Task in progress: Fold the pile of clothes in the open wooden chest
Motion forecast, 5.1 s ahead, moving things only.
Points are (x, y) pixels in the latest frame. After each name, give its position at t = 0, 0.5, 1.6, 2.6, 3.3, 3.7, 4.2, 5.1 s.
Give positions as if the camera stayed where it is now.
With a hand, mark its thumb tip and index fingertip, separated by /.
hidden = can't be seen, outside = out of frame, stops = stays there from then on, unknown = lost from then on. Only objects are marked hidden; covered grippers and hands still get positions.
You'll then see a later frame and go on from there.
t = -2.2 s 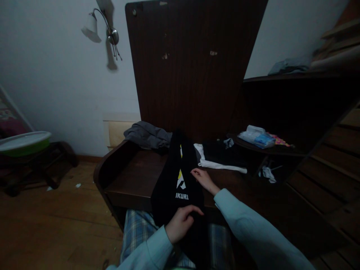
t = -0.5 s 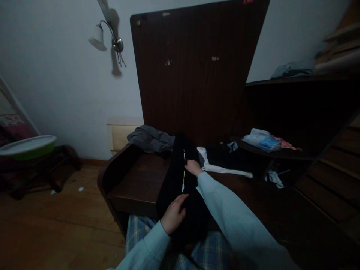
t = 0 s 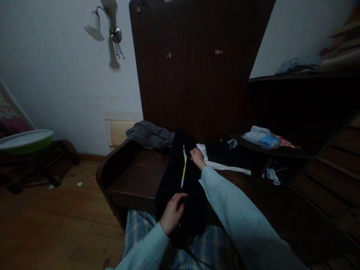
left hand: (182, 206)/(189, 196) (181, 206)/(186, 197) (182, 205)/(185, 206) (194, 206)/(195, 207) (187, 210)/(193, 208) (193, 206)/(195, 206) (189, 203)/(189, 205) (183, 200)/(182, 201)
right hand: (191, 152)/(188, 154) (198, 175)/(201, 178) (204, 186)/(207, 190) (203, 186)/(206, 190) (203, 186)/(207, 191) (203, 187)/(206, 191) (203, 191)/(205, 191) (203, 203)/(204, 196)

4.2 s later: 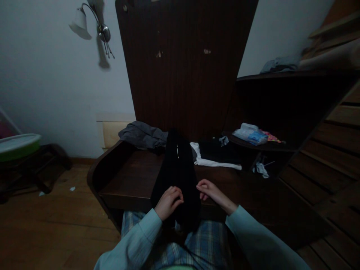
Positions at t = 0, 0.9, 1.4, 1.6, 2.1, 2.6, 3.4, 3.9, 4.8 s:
left hand: (183, 200)/(182, 203) (177, 198)/(176, 199) (177, 197)/(174, 198) (177, 198)/(174, 199) (176, 194)/(174, 197) (179, 195)/(176, 198) (179, 219)/(175, 226) (165, 203)/(167, 194) (153, 208)/(154, 207)
right hand: (195, 188)/(198, 188) (196, 200)/(197, 193) (200, 200)/(197, 193) (200, 201)/(197, 195) (183, 164)/(179, 157) (183, 156)/(183, 155) (192, 196)/(189, 190) (198, 206)/(191, 196) (204, 222)/(203, 217)

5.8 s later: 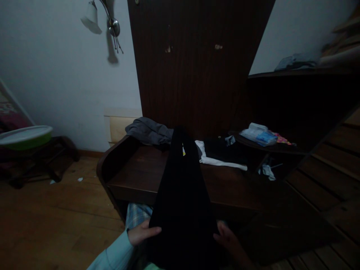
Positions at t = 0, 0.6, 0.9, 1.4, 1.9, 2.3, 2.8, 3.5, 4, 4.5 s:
black T-shirt with white and yellow print: (183, 198) (184, 165) (183, 165) (184, 168) (184, 172) stops
left hand: (159, 230)/(165, 224) (166, 162)/(167, 160) (163, 175)/(160, 169) (165, 180)/(166, 175) (168, 169)/(164, 162) (169, 163)/(167, 163) (171, 166)/(169, 161) stops

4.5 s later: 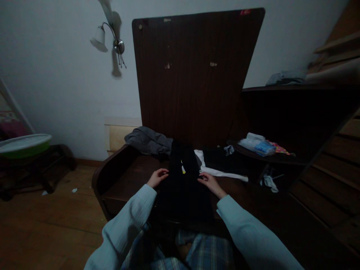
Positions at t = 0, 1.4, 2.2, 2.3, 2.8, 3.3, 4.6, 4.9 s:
left hand: (169, 176)/(169, 172) (164, 210)/(163, 192) (162, 216)/(160, 200) (162, 216)/(161, 200) (161, 215)/(160, 204) (157, 212)/(155, 204) unknown
right hand: (198, 180)/(199, 178) (209, 220)/(207, 203) (207, 216)/(207, 201) (207, 218)/(206, 203) (212, 220)/(209, 214) (212, 217)/(210, 206) (199, 172)/(201, 174) (202, 175)/(199, 172)

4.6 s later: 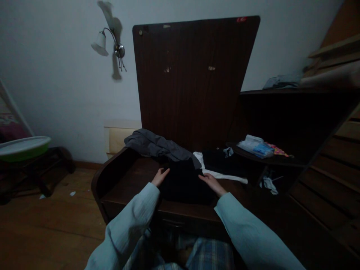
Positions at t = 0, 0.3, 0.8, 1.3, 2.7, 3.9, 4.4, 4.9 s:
black T-shirt with white and yellow print: (184, 182) (184, 183) (185, 179) (185, 179) (185, 180) (184, 192) (184, 186) (185, 187)
right hand: (199, 174)/(200, 175) (201, 177)/(199, 173) (203, 179)/(203, 174) (204, 189)/(201, 181) (207, 193)/(207, 187) (203, 177)/(205, 176) (202, 177)/(205, 175) (203, 186)/(206, 186)

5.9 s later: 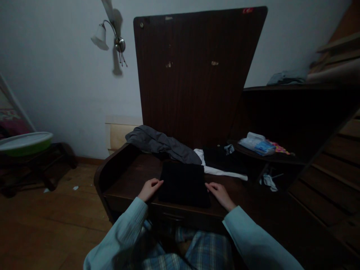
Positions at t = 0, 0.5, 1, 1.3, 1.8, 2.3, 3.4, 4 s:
black T-shirt with white and yellow print: (183, 184) (184, 184) (184, 184) (184, 184) (182, 184) (183, 197) (180, 186) (153, 183)
left hand: (164, 181)/(158, 189) (162, 189)/(156, 195) (164, 199)/(159, 201) (162, 192)/(154, 195) (177, 197)/(178, 187) (162, 219)/(176, 195) (163, 170)/(167, 172) (148, 186)/(146, 183)
right hand: (205, 184)/(209, 193) (208, 194)/(213, 200) (206, 203)/(206, 205) (208, 198)/(215, 201) (191, 201)/(188, 186) (199, 234)/(190, 198) (199, 169)/(199, 171) (204, 182)/(205, 178)

